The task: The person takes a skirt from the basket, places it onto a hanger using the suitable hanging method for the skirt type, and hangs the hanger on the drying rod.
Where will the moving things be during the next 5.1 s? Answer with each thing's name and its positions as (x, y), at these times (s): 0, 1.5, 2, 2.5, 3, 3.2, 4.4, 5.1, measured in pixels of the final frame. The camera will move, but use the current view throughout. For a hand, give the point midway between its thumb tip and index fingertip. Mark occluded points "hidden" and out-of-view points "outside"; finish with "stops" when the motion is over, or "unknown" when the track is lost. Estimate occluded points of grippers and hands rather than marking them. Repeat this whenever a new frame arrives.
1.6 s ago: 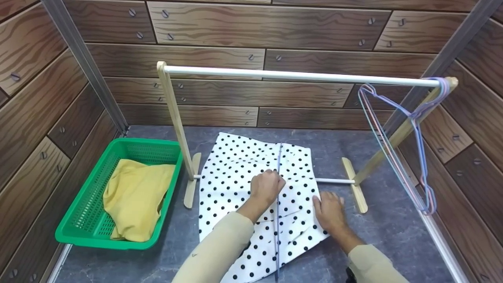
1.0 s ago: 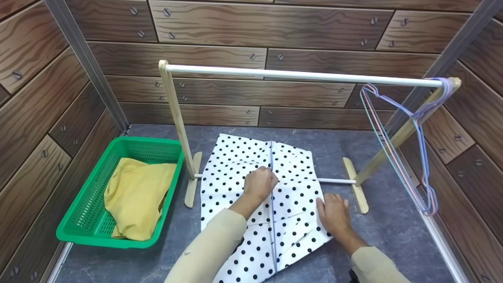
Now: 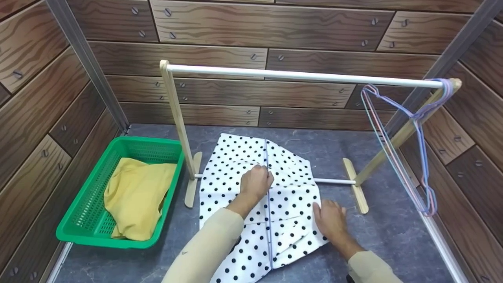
white polka-dot skirt: (261, 206) (261, 211) (259, 208) (263, 206) (265, 208) (266, 206) (242, 169) (225, 163)
blue plastic hanger: (269, 197) (266, 203) (267, 199) (276, 190) (282, 186) (284, 184) (247, 144) (218, 136)
left hand: (275, 178) (274, 184) (275, 178) (283, 167) (291, 161) (294, 158) (254, 118) (225, 109)
right hand: (323, 208) (320, 218) (317, 220) (313, 213) (300, 189) (295, 186) (314, 171) (386, 114)

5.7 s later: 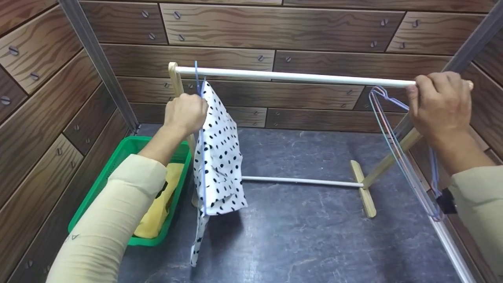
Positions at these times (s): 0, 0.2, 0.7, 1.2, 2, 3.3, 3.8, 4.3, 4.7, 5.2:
yellow skirt: (160, 204) (160, 204) (160, 204) (160, 204) (160, 204) (147, 190) (147, 192) stops
left hand: (210, 112) (210, 114) (208, 114) (205, 122) (166, 162) (168, 220) unknown

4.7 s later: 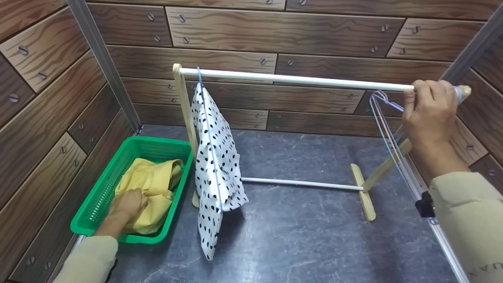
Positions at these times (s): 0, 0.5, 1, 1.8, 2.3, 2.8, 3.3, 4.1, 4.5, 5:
yellow skirt: (149, 194) (147, 193) (147, 179) (152, 139) (191, 142) (242, 163) (286, 170) (359, 206) (352, 207) (305, 200)
left hand: (155, 203) (137, 191) (132, 172) (127, 125) (174, 122) (228, 134) (275, 140) (346, 169) (340, 175) (301, 172)

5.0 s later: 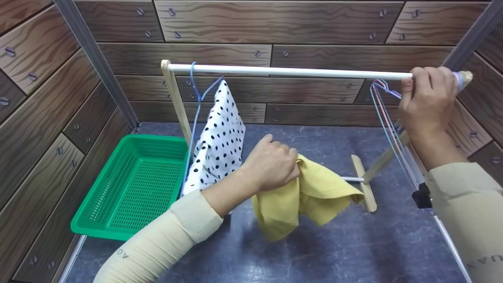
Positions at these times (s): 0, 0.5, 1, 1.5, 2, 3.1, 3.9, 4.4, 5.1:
yellow skirt: (300, 195) (283, 195) (272, 198) (265, 222) stops
left hand: (297, 166) (281, 169) (270, 178) (268, 214) (272, 206) (266, 196) (272, 202) (264, 198) (263, 206)
right hand: (412, 81) (413, 82) (412, 82) (413, 82) (416, 77) (345, 152) (318, 199) (302, 209) (295, 221)

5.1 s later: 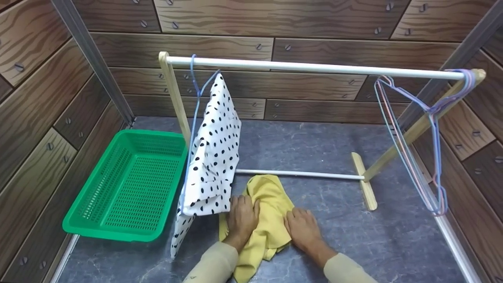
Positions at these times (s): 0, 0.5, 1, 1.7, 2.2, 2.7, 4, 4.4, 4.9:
yellow skirt: (262, 223) (266, 226) (266, 228) (268, 229) (267, 232) (273, 232) (275, 222) (272, 220) (266, 217)
left hand: (261, 204) (271, 212) (271, 212) (271, 206) (266, 206) (267, 206) (296, 182) (285, 181) (277, 176)
right hand: (294, 219) (298, 214) (274, 194) (277, 209) (277, 219) unknown

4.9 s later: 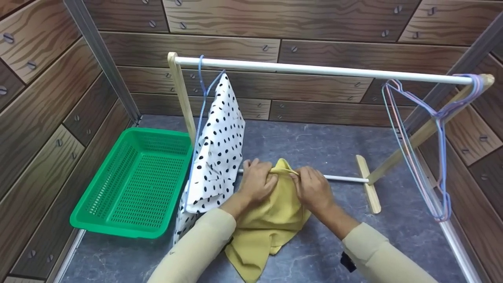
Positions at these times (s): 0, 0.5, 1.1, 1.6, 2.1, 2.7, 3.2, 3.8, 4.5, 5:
yellow skirt: (269, 218) (264, 221) (266, 221) (266, 221) (267, 221) (277, 214) (275, 226) (277, 222) (282, 215) (282, 210)
left hand: (280, 177) (289, 177) (287, 178) (288, 179) (286, 181) (286, 173) (300, 189) (286, 183) (265, 176) (262, 172)
right hand: (301, 176) (295, 180) (301, 175) (301, 174) (311, 170) (320, 170) (306, 194) (316, 186) (331, 180) (345, 181)

